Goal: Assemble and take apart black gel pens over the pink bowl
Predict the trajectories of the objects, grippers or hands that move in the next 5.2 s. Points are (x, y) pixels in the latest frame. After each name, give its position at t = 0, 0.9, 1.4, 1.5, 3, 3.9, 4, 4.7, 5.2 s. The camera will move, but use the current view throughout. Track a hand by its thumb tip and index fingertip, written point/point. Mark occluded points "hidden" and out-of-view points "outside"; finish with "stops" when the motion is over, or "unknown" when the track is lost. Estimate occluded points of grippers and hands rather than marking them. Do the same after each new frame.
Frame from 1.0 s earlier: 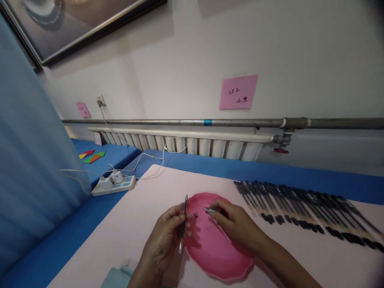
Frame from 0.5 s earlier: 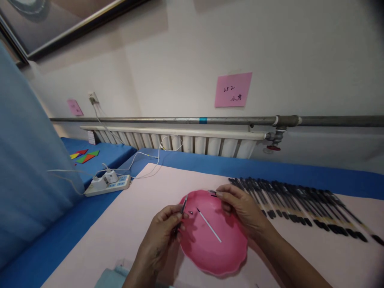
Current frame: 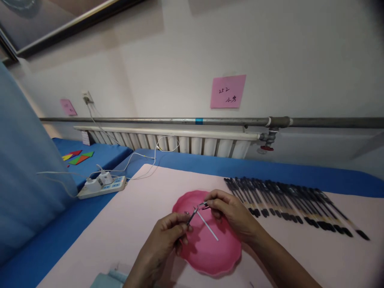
black gel pen body: (185, 225) (189, 235) (189, 232) (188, 232) (188, 228) (194, 233) (202, 241) (231, 250) (244, 210)
black pen cap: (204, 205) (200, 224) (200, 218) (200, 217) (198, 213) (189, 200) (194, 204) (222, 214) (231, 189)
left hand: (189, 226)/(192, 219) (195, 234)/(197, 226) (194, 229)/(196, 226) (195, 229)/(195, 225) (192, 224)/(192, 220) (196, 226)/(195, 214) (203, 233)/(200, 218) (230, 260)/(226, 241) (217, 262)/(223, 256)
right hand: (209, 202)/(206, 203) (204, 216)/(203, 218) (203, 210)/(200, 211) (203, 209)/(201, 210) (202, 201)/(198, 202) unknown

